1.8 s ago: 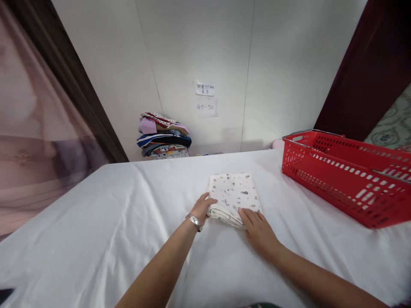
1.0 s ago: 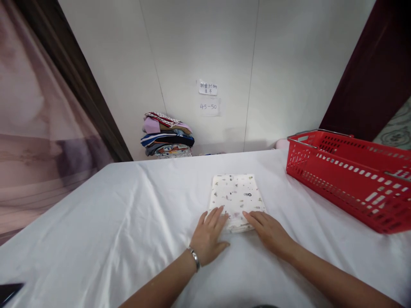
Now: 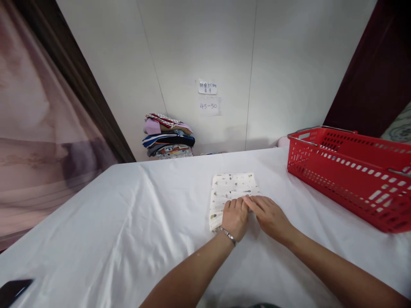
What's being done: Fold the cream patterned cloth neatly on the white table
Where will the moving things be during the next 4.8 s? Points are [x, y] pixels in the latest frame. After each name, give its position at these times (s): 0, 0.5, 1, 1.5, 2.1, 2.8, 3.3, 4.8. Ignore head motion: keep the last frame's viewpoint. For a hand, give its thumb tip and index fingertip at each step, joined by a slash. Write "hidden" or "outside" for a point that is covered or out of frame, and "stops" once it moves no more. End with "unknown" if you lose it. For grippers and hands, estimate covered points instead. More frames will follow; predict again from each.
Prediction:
cream patterned cloth: [234, 195] [244, 190] [236, 189] [234, 224] stops
left hand: [244, 209]/[248, 198] [237, 194]/[241, 179] [222, 178]/[224, 165] [204, 204]/[203, 205] [203, 199]/[200, 202] [205, 193]/[203, 188] [205, 189]/[205, 188] [220, 192]/[219, 187]
right hand: [258, 209]/[243, 198] [257, 207]/[267, 181] [268, 200]/[265, 183] [248, 196]/[240, 186] [248, 192]/[247, 187] [240, 192]/[238, 190] [241, 191]/[240, 191] [240, 188]/[239, 192]

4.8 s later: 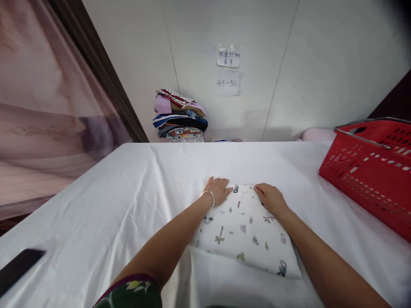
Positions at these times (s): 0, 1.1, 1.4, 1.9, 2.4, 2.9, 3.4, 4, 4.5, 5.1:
cream patterned cloth: [245, 228] [242, 224] [247, 216] [244, 213] [247, 216] [249, 215] [248, 214] [248, 215] [243, 218] [239, 216]
left hand: [232, 188]/[231, 182] [206, 200]/[200, 193] [212, 204]/[207, 199] [213, 215]/[207, 213] [209, 216]/[210, 221] [208, 226]/[211, 227] [208, 228]/[211, 228] [211, 224]/[211, 231] [217, 226]/[210, 234] [220, 228]/[210, 239]
right hand: [257, 188]/[254, 191] [276, 219]/[281, 202] [278, 205]/[279, 190] [252, 227]/[244, 217] [217, 216]/[216, 217] [210, 214]/[216, 211] [216, 212]/[218, 215] [214, 210]/[214, 213] [212, 191]/[210, 182] [213, 186]/[212, 182]

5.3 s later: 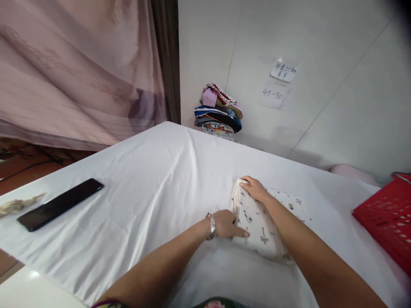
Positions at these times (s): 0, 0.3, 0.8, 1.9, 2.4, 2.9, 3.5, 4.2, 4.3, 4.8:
left hand: [249, 236]/[232, 236] [248, 235]/[227, 238] [249, 231]/[227, 238] [244, 214]/[229, 224] [256, 207]/[247, 190] [264, 202]/[254, 187] [261, 197]/[252, 182] [261, 197]/[251, 182] unknown
right hand: [242, 184]/[240, 180] [242, 184]/[240, 181] [242, 183]/[239, 180] [286, 205]/[290, 192] [296, 197]/[296, 193] [294, 196]/[295, 193] [295, 195]/[293, 189] [290, 191]/[286, 193] [288, 192]/[284, 192] [285, 190]/[282, 192]

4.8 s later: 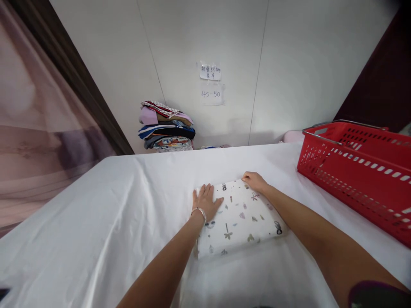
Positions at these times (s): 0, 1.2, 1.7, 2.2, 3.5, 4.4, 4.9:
cream patterned cloth: [237, 216] [236, 217] [236, 217] [236, 216] [237, 214] [247, 209] [241, 211]
right hand: [244, 178]/[243, 181] [233, 185]/[232, 182] [231, 181]/[232, 184] [219, 202]/[216, 188] [262, 201]/[265, 188] [229, 252]/[222, 228] [224, 260]/[215, 235]

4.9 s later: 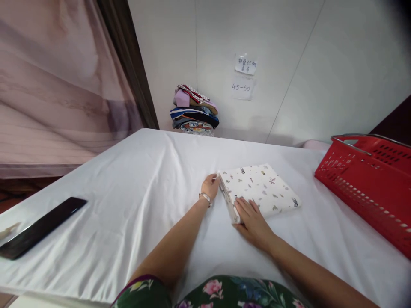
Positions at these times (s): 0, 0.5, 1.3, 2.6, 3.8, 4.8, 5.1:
left hand: [218, 179]/[218, 176] [219, 185]/[220, 188] [220, 186]/[221, 187] [220, 188]/[223, 189] [220, 185]/[221, 188] [217, 183]/[219, 185] [221, 175]/[218, 174]
right hand: [237, 223]/[232, 204] [235, 222]/[231, 205] [235, 221]/[232, 202] [227, 192]/[228, 189] [229, 189]/[229, 188] [221, 216]/[220, 198] [224, 217]/[219, 201]

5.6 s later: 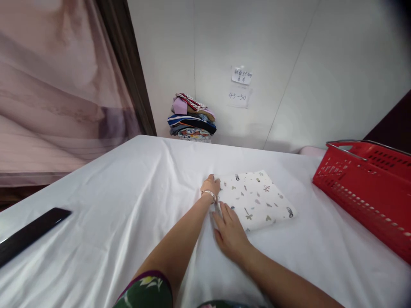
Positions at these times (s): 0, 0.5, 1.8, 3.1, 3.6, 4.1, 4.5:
cream patterned cloth: [254, 199] [254, 198] [247, 202] [263, 202] [262, 203] [264, 207] [262, 207]
left hand: [217, 180]/[214, 177] [231, 186]/[228, 178] [231, 185]/[227, 177] [236, 203]/[236, 193] [232, 198]/[233, 192] [234, 211]/[232, 207] [236, 209]/[231, 206]
right hand: [220, 231]/[213, 213] [217, 229]/[212, 215] [266, 187]/[265, 179] [256, 224]/[252, 210] [268, 249]/[264, 227] [295, 212]/[299, 203] [260, 202]/[259, 189]

